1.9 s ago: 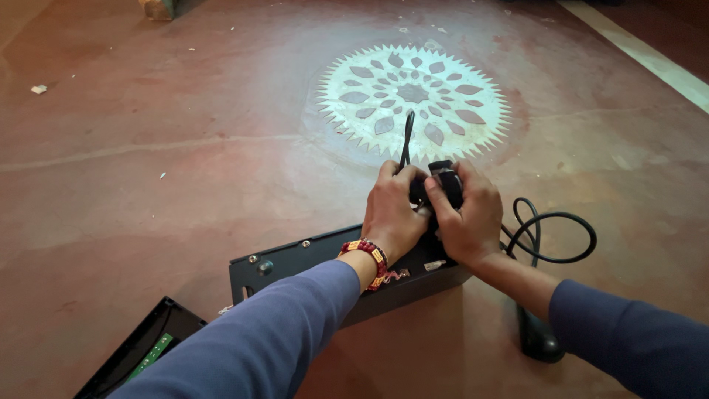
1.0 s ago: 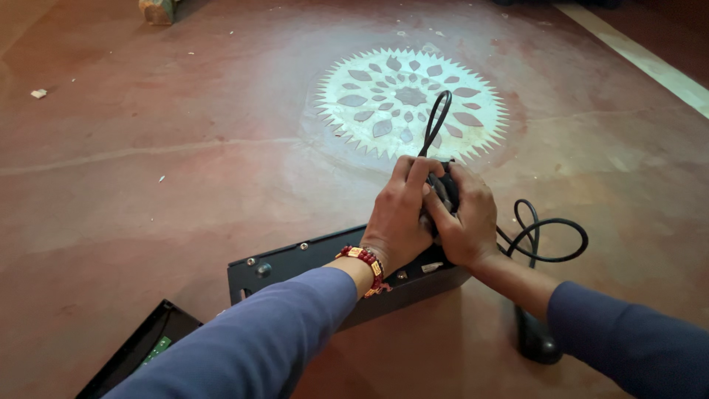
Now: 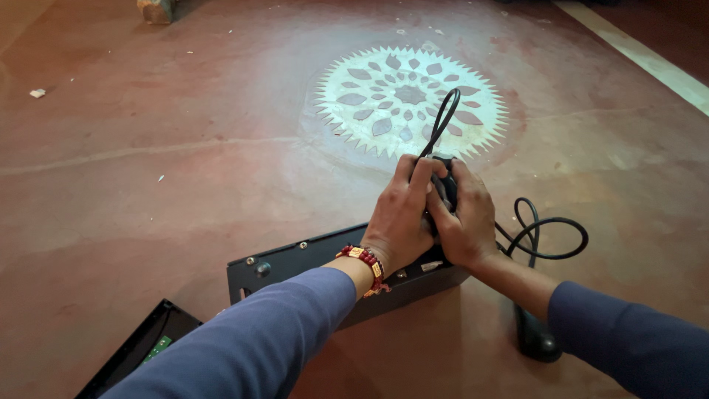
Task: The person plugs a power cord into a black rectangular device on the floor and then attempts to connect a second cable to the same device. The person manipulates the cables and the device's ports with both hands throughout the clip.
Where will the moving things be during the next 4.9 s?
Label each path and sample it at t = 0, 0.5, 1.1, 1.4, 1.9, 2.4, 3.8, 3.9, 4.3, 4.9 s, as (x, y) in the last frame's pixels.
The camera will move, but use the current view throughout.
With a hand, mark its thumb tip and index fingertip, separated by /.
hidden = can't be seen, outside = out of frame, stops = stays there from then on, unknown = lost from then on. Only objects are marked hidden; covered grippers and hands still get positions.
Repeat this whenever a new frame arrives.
black and grey cloth: (444, 188) (441, 189) (439, 187) (440, 194) (449, 198) (453, 202) (494, 236) (494, 232) (470, 206) (473, 211)
black power cord: (438, 133) (432, 134) (429, 137) (430, 140) (419, 151) (414, 152) (404, 158) stops
left hand: (433, 210)/(440, 170) (432, 205)/(436, 159) (436, 204)/(432, 162) (434, 211)/(430, 164) (443, 219)/(430, 177) (445, 219)/(434, 182) (450, 215)/(427, 186) stops
right hand: (426, 184)/(441, 169) (429, 182)/(433, 174) (431, 180)/(433, 167) (433, 204)/(443, 180) (448, 208)/(453, 189) (460, 203)/(455, 186) (489, 205)/(493, 216) (492, 194)/(496, 207) (459, 212)/(471, 194) (460, 222)/(476, 207)

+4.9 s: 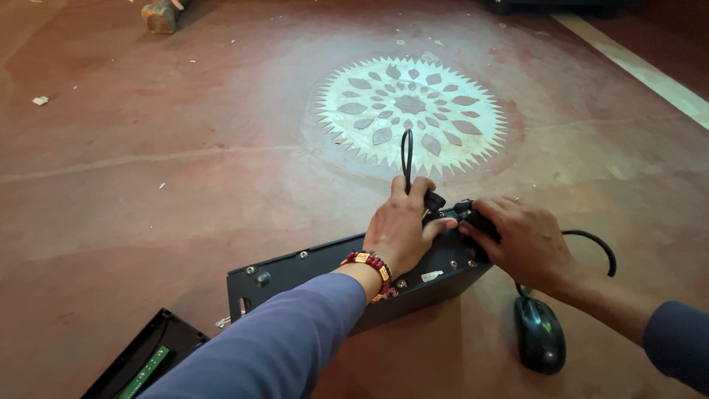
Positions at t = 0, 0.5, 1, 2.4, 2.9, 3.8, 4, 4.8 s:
black and grey cloth: (476, 219) (482, 203) (507, 215) hidden (507, 218) (490, 260) (489, 261) (489, 250)
black power cord: (408, 168) (426, 148) (525, 155) (495, 166) (502, 175) (519, 199) stops
left hand: (453, 222)/(430, 188) (462, 200)/(446, 171) (527, 194)/(506, 141) (482, 211)/(479, 209) (490, 231)/(472, 223) (482, 292)/(457, 240) (478, 289)/(455, 241) (484, 296)/(449, 236)
right hand: (463, 230)/(479, 215) (473, 205)/(488, 194) (501, 219)/(506, 162) (474, 220)/(473, 201) (486, 180)/(494, 204) (483, 207)/(467, 230) (486, 206)/(466, 228) (484, 205)/(481, 225)

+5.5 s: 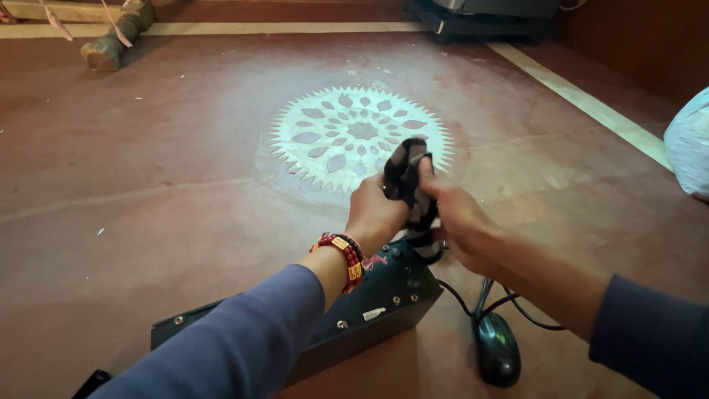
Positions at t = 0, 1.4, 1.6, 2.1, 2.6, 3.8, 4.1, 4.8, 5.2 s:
black and grey cloth: (412, 194) (401, 235) (399, 237) (399, 241) (395, 247) (394, 257) (403, 261) (401, 242) (399, 249)
left hand: (407, 204)/(403, 191) (381, 249)/(378, 252) (381, 250)/(377, 253) (388, 246)/(376, 258) (388, 247)/(374, 259) (388, 251)/(377, 252) (386, 243)/(378, 229) (394, 261)/(382, 255) (395, 260)/(379, 257)
right hand: (425, 168)/(405, 189) (400, 262)/(385, 220) (399, 254)/(387, 222) (394, 275)/(383, 224) (406, 276)/(381, 227) (407, 271)/(405, 266) (402, 272)/(391, 261) (384, 245)/(374, 228) (395, 252)/(371, 220)

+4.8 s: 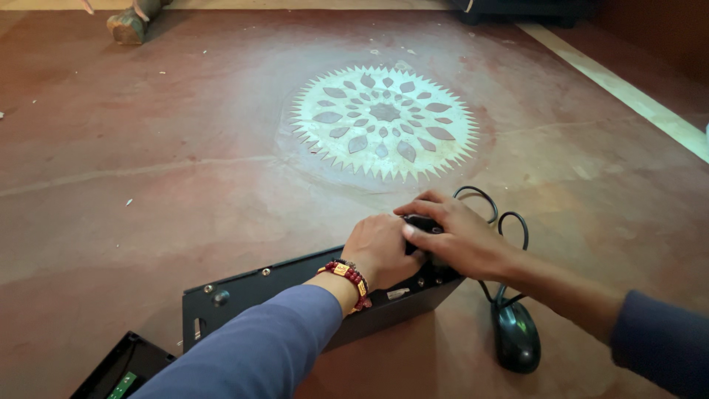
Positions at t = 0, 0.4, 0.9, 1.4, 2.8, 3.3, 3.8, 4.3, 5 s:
left hand: (418, 251)/(406, 244) (419, 250)/(403, 246) (428, 252)/(403, 246) (434, 244)/(408, 242) (413, 235)/(400, 244) (415, 231)/(402, 240) (420, 232)/(402, 245) (417, 232)/(402, 245) (425, 237)/(404, 244)
right hand: (409, 234)/(399, 217) (420, 243)/(397, 210) (415, 231)/(407, 214) (416, 220)/(409, 210) (416, 233)/(413, 208) (410, 217)/(411, 201) (410, 214)/(413, 198) (408, 213)/(414, 193) (410, 213)/(415, 199)

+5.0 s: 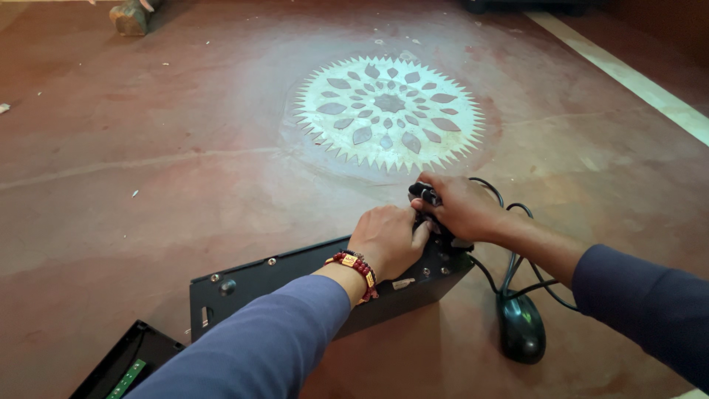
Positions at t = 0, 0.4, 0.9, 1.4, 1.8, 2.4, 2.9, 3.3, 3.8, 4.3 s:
black and grey cloth: (433, 211) (433, 211) (433, 212) (433, 213) (431, 213) (434, 225) (436, 232) (443, 232) (446, 230) (452, 239)
right hand: (415, 202)/(420, 189) (415, 202)/(422, 192) (414, 202)/(420, 188) (414, 202)/(419, 187) (416, 204)/(421, 190) (437, 241)/(415, 198) (439, 251)/(428, 215) (432, 240)/(428, 209) (433, 238)/(455, 220) (431, 229)/(437, 236)

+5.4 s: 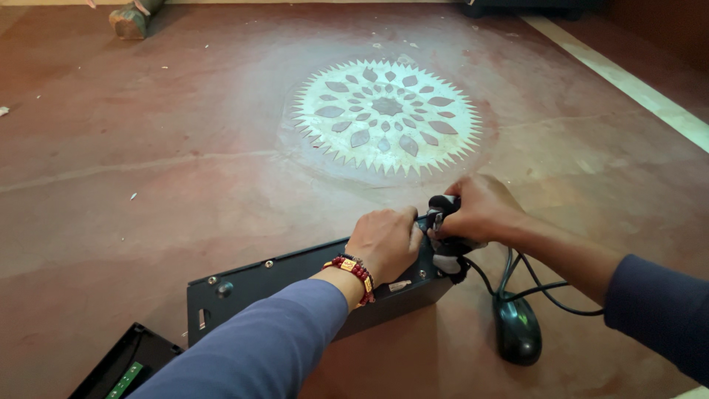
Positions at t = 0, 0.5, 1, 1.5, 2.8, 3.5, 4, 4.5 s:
black and grey cloth: (445, 235) (449, 214) (437, 229) (432, 226) (430, 229) (430, 235) (432, 234) (437, 231)
right hand: (437, 235)/(450, 215) (451, 211)/(446, 190) (417, 204)/(415, 200) (416, 211)/(409, 201) (414, 210)/(411, 205) (413, 208)/(424, 208) (420, 210)/(429, 207) (418, 224)/(426, 209)

